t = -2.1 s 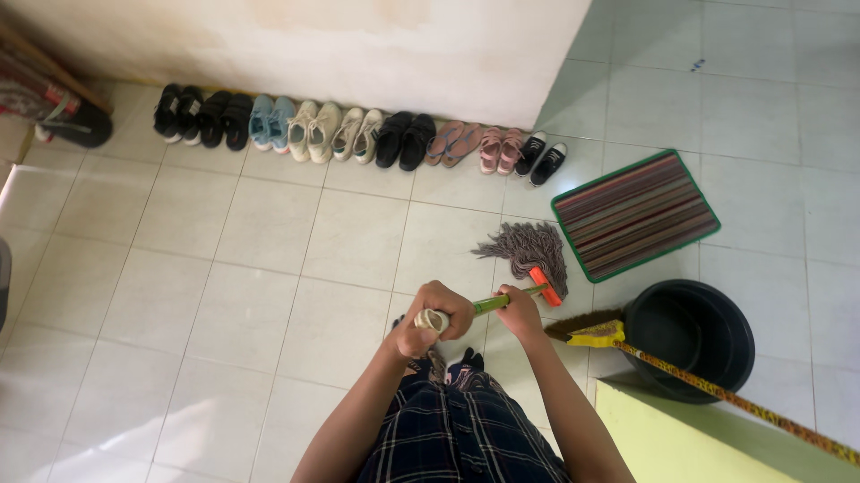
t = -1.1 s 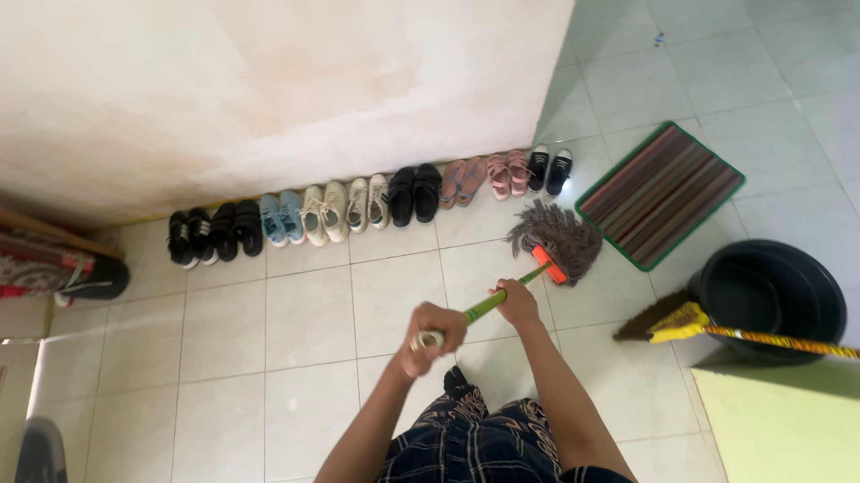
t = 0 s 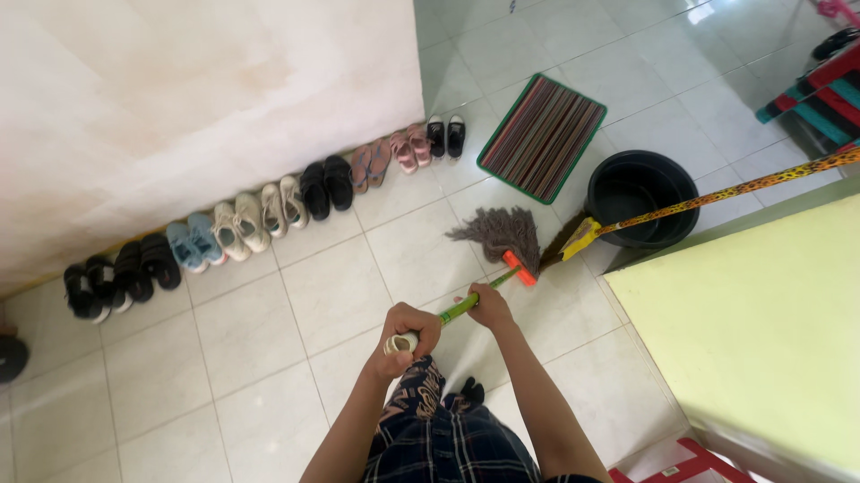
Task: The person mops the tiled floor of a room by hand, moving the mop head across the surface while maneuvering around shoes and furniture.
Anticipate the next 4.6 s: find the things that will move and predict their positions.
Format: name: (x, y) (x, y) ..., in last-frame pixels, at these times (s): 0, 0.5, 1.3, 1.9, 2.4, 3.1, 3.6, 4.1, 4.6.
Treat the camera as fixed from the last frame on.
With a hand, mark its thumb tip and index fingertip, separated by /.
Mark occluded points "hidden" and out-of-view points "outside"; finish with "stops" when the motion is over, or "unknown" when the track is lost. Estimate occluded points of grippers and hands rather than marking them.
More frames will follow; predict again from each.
string mop with green handle: (468, 303) (433, 299) (319, 265) (374, 311) (417, 373) (313, 388) (301, 401) (364, 409) (443, 409)
left hand: (409, 355)/(411, 354) (341, 341)/(352, 347) (177, 315)/(203, 325) (245, 368)/(261, 363) outside/(337, 466) outside (88, 482)/(137, 465) (216, 472)/(232, 473) (355, 478)/(347, 468)
right hand: (457, 299)/(474, 300) (444, 293)/(446, 293) (342, 265)/(350, 270) (384, 299)/(392, 306) (417, 345)/(424, 349) (340, 371)/(342, 369) (334, 385)/(336, 384) (384, 380)/(389, 390) (445, 379)/(451, 388)

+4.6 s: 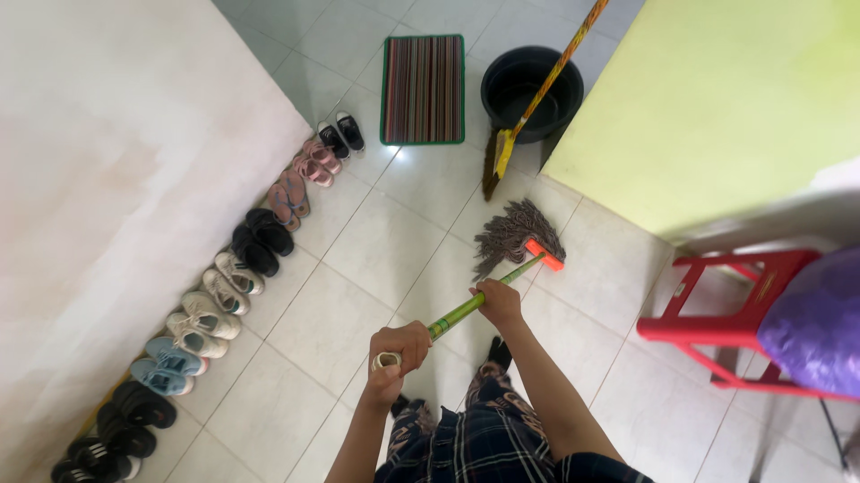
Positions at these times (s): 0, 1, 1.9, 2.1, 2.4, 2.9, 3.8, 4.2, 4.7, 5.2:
string mop with green handle: (472, 305) (500, 318) (386, 412) (405, 392) (477, 341) (585, 311) (456, 400) (378, 459) outside (359, 382)
left hand: (398, 368)/(395, 372) (439, 399)/(438, 403) outside outside (371, 426)/(381, 431) (543, 379)/(540, 389) outside outside outside outside
right hand: (471, 290)/(480, 296) (509, 312)/(508, 306) (406, 388)/(407, 387) (423, 372)/(424, 372) (485, 331)/(486, 327) (580, 306)/(579, 297) (472, 368)/(468, 363) (409, 402)/(401, 401) (370, 443)/(377, 435) (387, 346)/(384, 343)

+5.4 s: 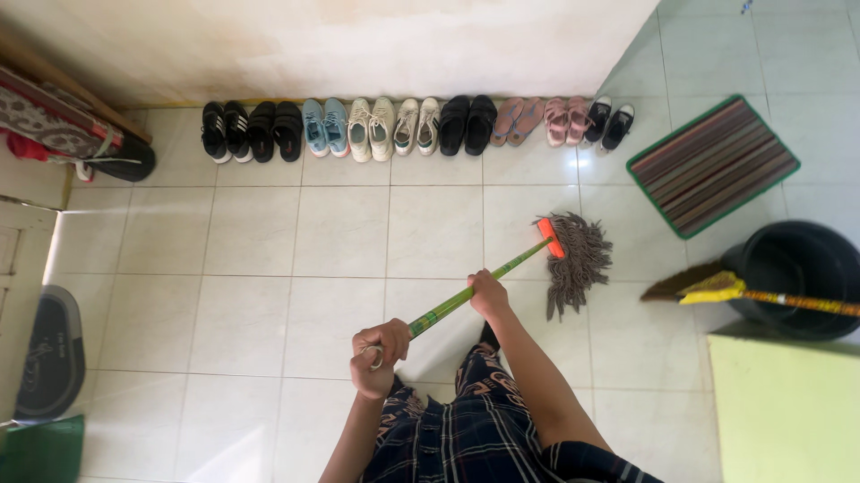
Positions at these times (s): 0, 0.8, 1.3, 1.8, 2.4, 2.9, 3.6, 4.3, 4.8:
string mop with green handle: (464, 297) (495, 263) (390, 291) (343, 323) (401, 251) (482, 194) (408, 231) (285, 313) (336, 320)
left hand: (373, 350)/(383, 360) (429, 282)/(438, 306) (274, 338)/(293, 361) (197, 385)/(212, 395) (313, 285)/(321, 298) (423, 204)/(426, 218) (327, 257)/(334, 276) (143, 404)/(159, 418) (185, 396)/(202, 403)
right hand: (476, 292)/(471, 289) (503, 267)/(500, 265) (413, 289)/(404, 287) (373, 315)/(366, 316) (425, 253)/(419, 256) (495, 212)/(490, 212) (431, 243)/(424, 244) (325, 305)/(317, 309) (366, 311)/(364, 311)

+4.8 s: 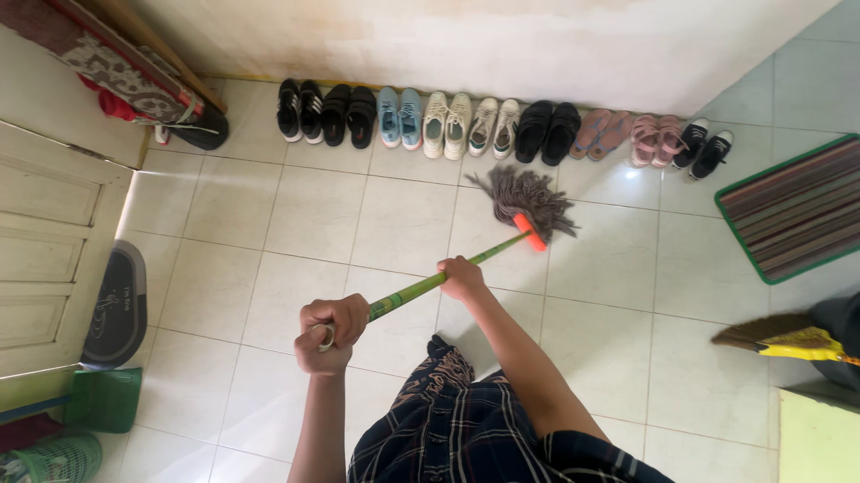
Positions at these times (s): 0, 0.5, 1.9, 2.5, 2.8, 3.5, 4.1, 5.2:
string mop with green handle: (434, 282) (571, 265) (451, 361) (481, 375) (535, 363) (662, 343) (616, 373) (540, 475)
left hand: (324, 329)/(332, 339) (523, 289)/(521, 301) (338, 451)/(350, 465) (352, 435)/(369, 449) (432, 413)/(445, 424) (619, 403)/(619, 408) (560, 445)/(559, 453) outside
right hand: (445, 279)/(442, 279) (564, 269)/(561, 264) (458, 349)/(454, 347) (487, 359)/(480, 356) (530, 346)/(529, 346) (644, 330)/(642, 323) (595, 349)/(593, 345) (530, 437)/(530, 434)

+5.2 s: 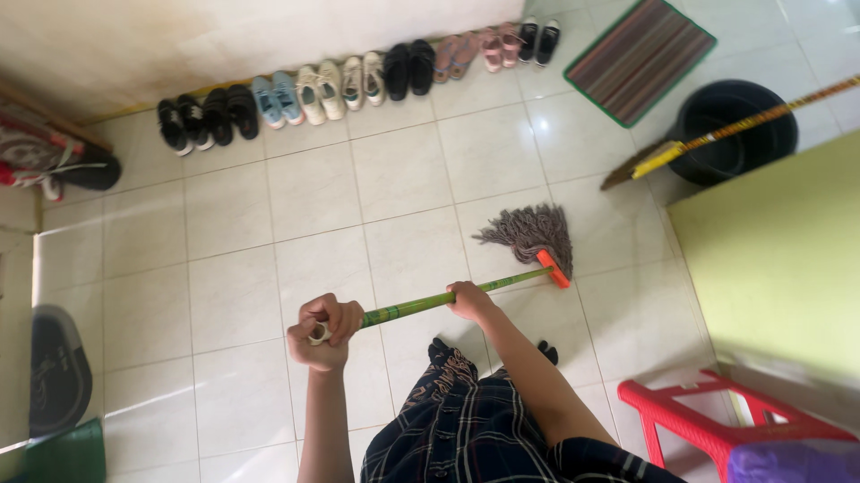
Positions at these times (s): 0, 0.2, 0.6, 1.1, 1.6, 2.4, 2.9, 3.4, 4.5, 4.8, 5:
string mop with green handle: (442, 299) (473, 307) (563, 310) (639, 326) (566, 334) (384, 424) (374, 433) (376, 378) (417, 242) (360, 273) (312, 302)
left hand: (310, 318)/(325, 330) (356, 324)/(369, 336) (487, 341)/(497, 350) (610, 376)/(615, 383) (548, 404)/(549, 421) outside outside outside (374, 289)/(386, 304) (309, 332)/(319, 348) (230, 374)/(257, 395)
right hand: (450, 302)/(451, 301) (476, 309)/(477, 307) (556, 311)/(556, 306) (618, 315)/(617, 310) (551, 324)/(546, 322) (393, 388)/(389, 392) (401, 395)/(397, 400) (402, 354)/(399, 356) (431, 245)/(429, 252) (383, 271)/(381, 279) (341, 298)/(339, 306)

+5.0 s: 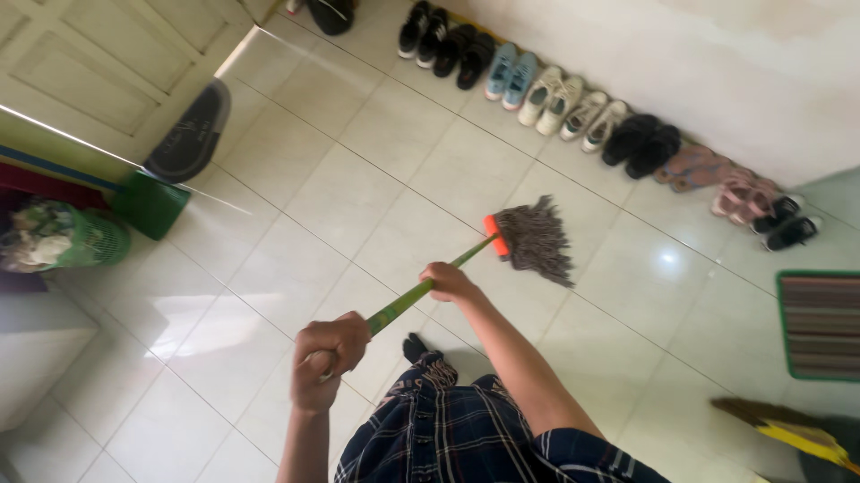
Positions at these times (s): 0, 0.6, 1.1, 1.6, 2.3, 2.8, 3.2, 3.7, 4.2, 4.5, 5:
string mop with green handle: (419, 291) (349, 277) (438, 236) (528, 182) (449, 191) (312, 223) (329, 219) (413, 172) (390, 152) (341, 151) (218, 180)
left hand: (326, 346)/(327, 371) (197, 319)/(218, 329) (344, 257)/(353, 279) (487, 181)/(484, 206) (393, 194)/(390, 215) (173, 237)/(207, 264) (195, 239)/(213, 251) (305, 176)/(343, 200) (301, 153)/(309, 169) (234, 139)/(250, 170) (44, 178)/(89, 211)
right hand: (435, 286)/(427, 290) (381, 282)/(372, 285) (456, 244)/(453, 243) (535, 197)/(532, 197) (463, 205)/(460, 208) (346, 235)/(341, 240) (366, 233)/(361, 234) (443, 187)/(442, 188) (417, 175)/(414, 178) (369, 174)/(370, 181) (269, 201)/(262, 206)

